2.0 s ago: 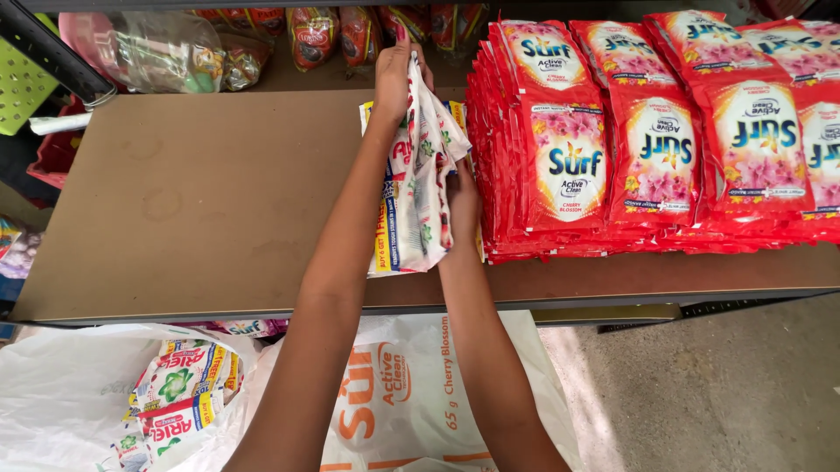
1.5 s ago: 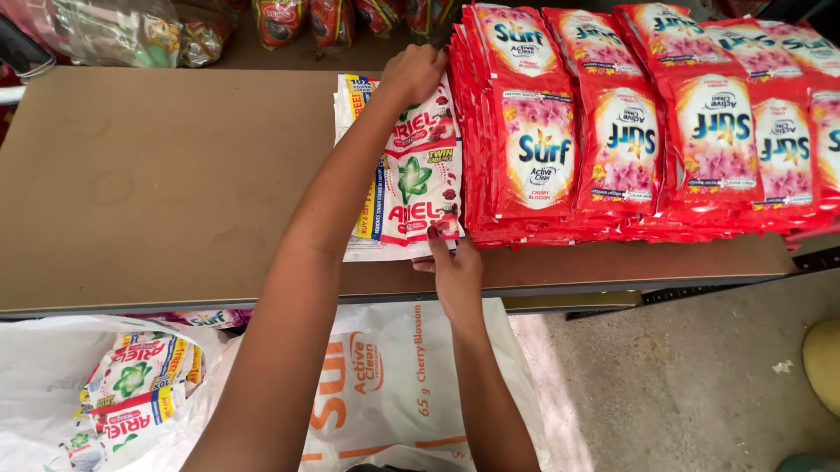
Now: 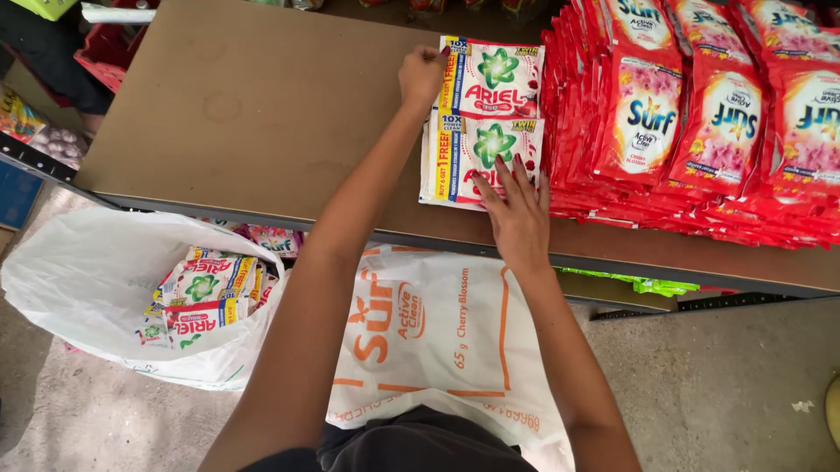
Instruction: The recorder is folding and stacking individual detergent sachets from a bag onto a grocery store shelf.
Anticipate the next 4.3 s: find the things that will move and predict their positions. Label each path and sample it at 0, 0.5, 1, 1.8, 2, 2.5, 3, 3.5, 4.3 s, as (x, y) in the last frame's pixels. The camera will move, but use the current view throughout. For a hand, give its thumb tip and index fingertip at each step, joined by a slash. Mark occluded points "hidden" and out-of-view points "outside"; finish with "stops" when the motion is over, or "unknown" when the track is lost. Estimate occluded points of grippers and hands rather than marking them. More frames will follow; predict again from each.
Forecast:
left hand: (440, 59)/(440, 62) (441, 53)/(442, 55) (444, 50)/(440, 56) (401, 62)/(411, 55) (410, 73)/(431, 71) (443, 109)/(444, 111) (455, 96)/(457, 94) (449, 96)/(439, 93) (447, 101)/(435, 73)
right hand: (481, 203)/(474, 176) (477, 201)/(468, 181) (478, 203)/(474, 186) (487, 207)/(482, 191) (496, 188)/(490, 173) (509, 142)/(528, 122) (511, 115)/(534, 101) (507, 110)/(529, 99) (472, 45)/(483, 28)

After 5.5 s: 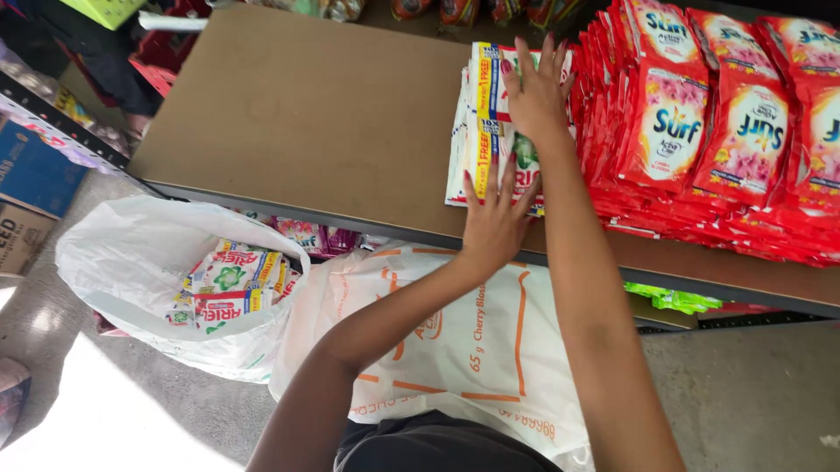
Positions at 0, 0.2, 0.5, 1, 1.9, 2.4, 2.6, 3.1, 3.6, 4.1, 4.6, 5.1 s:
folded bundle of Ariel sachets: (514, 128) (526, 129) (532, 180) stops
long strip of Ariel sachets: (231, 285) (231, 285) (231, 285) (231, 285) (226, 301) (181, 343) outside (380, 350) (393, 400) (370, 383) (490, 409) (489, 425)
left hand: (529, 217)/(531, 173) (524, 211)/(535, 181) (499, 251)/(503, 210) (260, 346)/(241, 337) (254, 310)/(210, 317) (155, 290)/(141, 316) (122, 403)/(96, 455) (419, 444)/(430, 435) (291, 338)/(320, 324) (323, 454)/(340, 403) (461, 444)/(471, 423) (451, 445)/(440, 463)
right hand: (505, 73)/(517, 49) (516, 131)/(526, 111) (522, 231)/(513, 197) (411, 468)/(396, 453) (412, 429)/(406, 407) (489, 392)/(487, 370) (507, 385)/(488, 370) (499, 377)/(486, 360) (550, 446)/(553, 449) (506, 384)/(481, 363) (545, 365)/(544, 360) (536, 423)/(526, 416)

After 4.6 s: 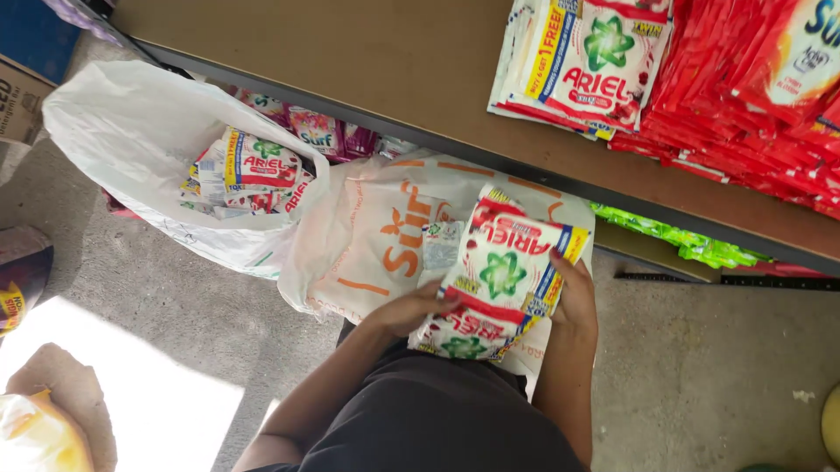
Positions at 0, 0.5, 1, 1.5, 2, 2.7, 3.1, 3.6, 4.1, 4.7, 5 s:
left hand: (461, 310)/(473, 295) (451, 308)/(439, 322) (453, 321)/(462, 307) (458, 280)/(441, 239) (459, 275)/(465, 263) (465, 266)/(465, 266) (492, 269)/(497, 267) (491, 267)/(498, 272) (495, 271)/(499, 276) (479, 259)/(481, 261) (487, 265)/(490, 267)
right hand: (555, 254)/(553, 250) (536, 306)/(527, 300) (528, 349)/(562, 305) (510, 297)/(516, 278) (520, 291)/(518, 283) (526, 281)/(523, 280) (523, 279)/(518, 279) (516, 282)/(512, 274) (520, 289)/(520, 286) (608, 293)/(607, 289) (527, 282)/(530, 269)

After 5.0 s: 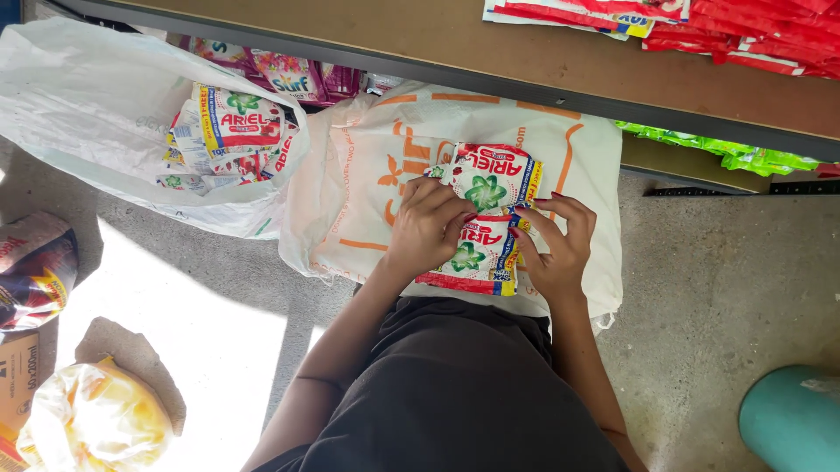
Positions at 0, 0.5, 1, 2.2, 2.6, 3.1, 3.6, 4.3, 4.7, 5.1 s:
left hand: (469, 208)/(473, 209) (465, 208)/(469, 209) (466, 216)/(471, 223) (459, 217)/(467, 225) (455, 216)/(465, 223) (466, 218)/(476, 225) (469, 216)/(476, 222) (474, 212)/(482, 217) (457, 215)/(459, 213) (424, 204)/(429, 201)
right hand: (515, 221)/(517, 206) (515, 221)/(541, 198) (532, 244)/(542, 228) (532, 239)/(541, 233) (555, 233)/(560, 232) (500, 227)/(494, 226) (536, 225)/(534, 225) (492, 217)/(493, 217) (507, 220)/(505, 225) (514, 219)/(513, 224)

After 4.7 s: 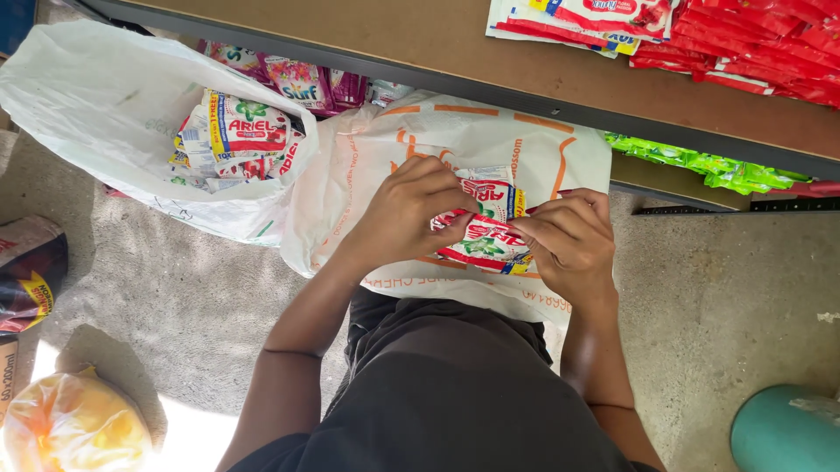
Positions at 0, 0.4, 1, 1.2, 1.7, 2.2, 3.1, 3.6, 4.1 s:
long strip of Ariel sachets: (483, 223) (483, 226) (503, 199) (500, 243) (468, 263) (498, 256) (479, 236) (474, 217) (469, 211)
left hand: (470, 211)/(473, 209) (439, 199)/(444, 197) (430, 186)/(474, 225) (420, 166)/(465, 186) (455, 218)/(462, 211) (461, 259)/(475, 239) (452, 229)/(445, 200) (441, 197)/(447, 192) (443, 183)/(452, 189)
right hand: (518, 220)/(514, 225) (524, 218)/(523, 224) (584, 195)/(596, 195) (540, 317)/(529, 321) (506, 344)/(507, 329) (583, 245)/(577, 245) (539, 230)/(541, 222) (524, 206)/(515, 202) (516, 192)/(516, 176)

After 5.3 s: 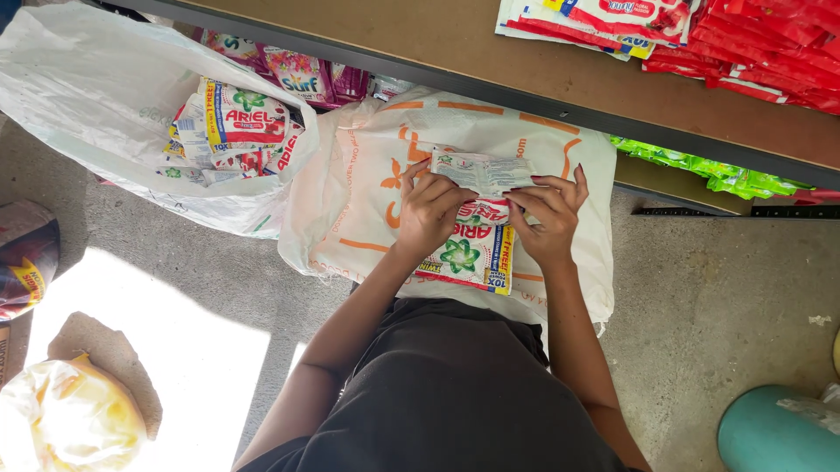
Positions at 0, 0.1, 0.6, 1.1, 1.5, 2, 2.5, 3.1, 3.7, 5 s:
long strip of Ariel sachets: (472, 216) (475, 217) (479, 216) (476, 218) (474, 218) (472, 222) (546, 204) (492, 166) (525, 192) (467, 212)
left hand: (466, 189)/(474, 197) (466, 189)/(474, 197) (463, 188)/(469, 192) (465, 190)/(471, 193) (463, 191)/(467, 194) (473, 192)/(477, 197) (411, 190)/(417, 171) (454, 168)/(495, 170) (427, 203)/(440, 197) (401, 183)/(387, 166)
right hand: (509, 196)/(506, 195) (520, 197)/(517, 196) (599, 199)/(597, 194) (508, 207)/(512, 196) (509, 197)/(506, 185) (499, 202)/(497, 196) (646, 180)/(642, 173) (592, 180)/(594, 161) (649, 173)/(655, 166) (549, 221)/(550, 223)

